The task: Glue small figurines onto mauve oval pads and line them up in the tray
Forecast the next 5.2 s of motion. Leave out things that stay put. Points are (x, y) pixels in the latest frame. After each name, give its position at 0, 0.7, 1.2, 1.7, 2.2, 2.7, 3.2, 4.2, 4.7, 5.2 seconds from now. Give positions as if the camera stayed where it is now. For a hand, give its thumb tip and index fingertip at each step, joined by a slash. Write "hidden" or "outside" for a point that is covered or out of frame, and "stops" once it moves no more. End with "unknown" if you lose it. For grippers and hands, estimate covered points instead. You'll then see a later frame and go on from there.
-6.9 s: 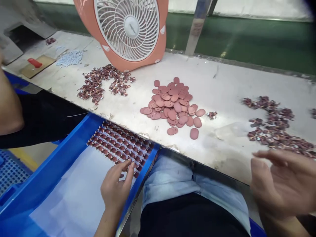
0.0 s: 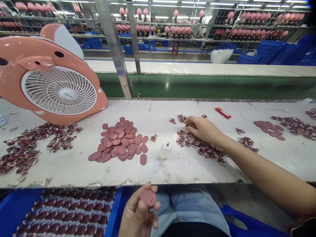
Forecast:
mauve oval pad: (148, 197) (166, 221) (167, 218) (166, 217) (166, 213) (166, 211) (164, 210) (145, 191) (138, 184) (150, 206)
small maroon and white figurine: (188, 126) (174, 209) (172, 215) (172, 217) (171, 216) (170, 215) (168, 215) (148, 194) (140, 186) (152, 207)
left hand: (144, 198)/(147, 186) (157, 218)/(171, 223) (160, 213)/(174, 219) (161, 210)/(174, 215) (163, 205)/(171, 212) (164, 202)/(171, 208) (161, 203)/(170, 209) unknown
right hand: (185, 128)/(185, 125) (179, 217)/(172, 215) (179, 219)/(168, 221) (179, 215)/(170, 220) (177, 212)/(168, 217) (176, 215)/(168, 218) (175, 213)/(168, 220) (190, 96)/(191, 94) unknown

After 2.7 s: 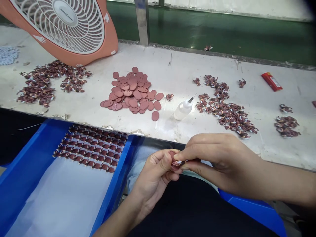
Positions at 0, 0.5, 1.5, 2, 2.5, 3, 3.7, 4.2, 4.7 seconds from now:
mauve oval pad: (173, 159) (171, 158) (154, 140) (146, 132) (158, 152) (159, 164) (140, 142) (39, 175) (50, 168)
small maroon and white figurine: (178, 163) (175, 162) (157, 142) (149, 134) (159, 153) (164, 168) (137, 147) (43, 169) (52, 164)
right hand: (185, 164)/(176, 164) (184, 162)/(176, 165) (235, 41)/(238, 39) unknown

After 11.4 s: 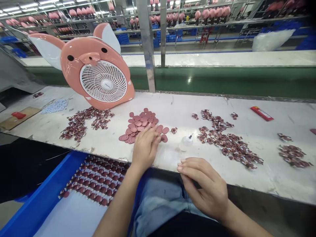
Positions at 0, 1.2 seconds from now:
clear glue bottle with needle tip: (186, 144) (210, 174)
left hand: (159, 138)/(162, 140) (185, 174)/(192, 191)
right hand: (187, 175)/(181, 172) (195, 189)/(197, 177)

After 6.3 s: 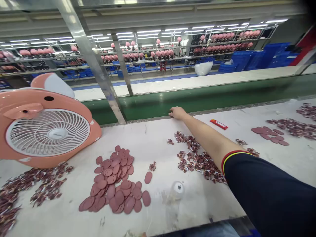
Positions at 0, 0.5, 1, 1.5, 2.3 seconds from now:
small maroon and white figurine: hidden hidden (173, 149) outside outside
right hand: (168, 113)/(169, 110) (159, 145)/(160, 139) (171, 153)/(171, 149) outside/(202, 228) outside

